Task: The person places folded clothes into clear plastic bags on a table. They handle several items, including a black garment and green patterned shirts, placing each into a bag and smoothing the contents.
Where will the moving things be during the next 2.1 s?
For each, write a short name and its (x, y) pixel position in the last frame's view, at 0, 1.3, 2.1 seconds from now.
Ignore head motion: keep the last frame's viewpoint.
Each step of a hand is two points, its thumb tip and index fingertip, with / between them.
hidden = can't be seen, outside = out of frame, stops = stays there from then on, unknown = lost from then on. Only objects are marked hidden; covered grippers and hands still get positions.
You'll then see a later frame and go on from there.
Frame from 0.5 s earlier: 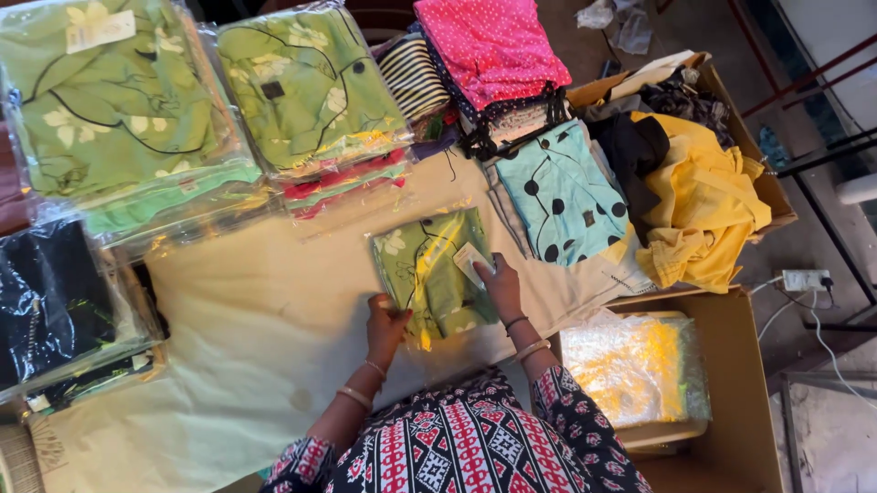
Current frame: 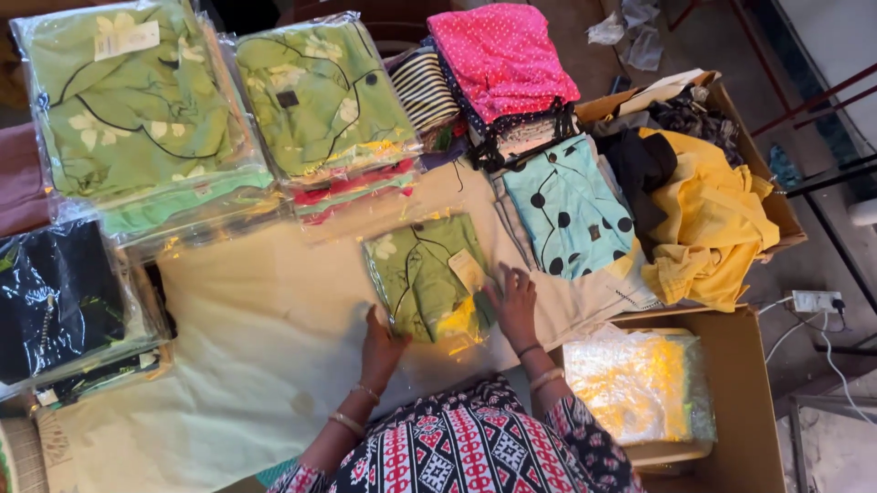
left hand: (407, 336)/(374, 306) (448, 374)/(447, 366) (445, 381)/(448, 371)
right hand: (486, 288)/(504, 262) (473, 357)/(466, 333) (464, 352)/(473, 320)

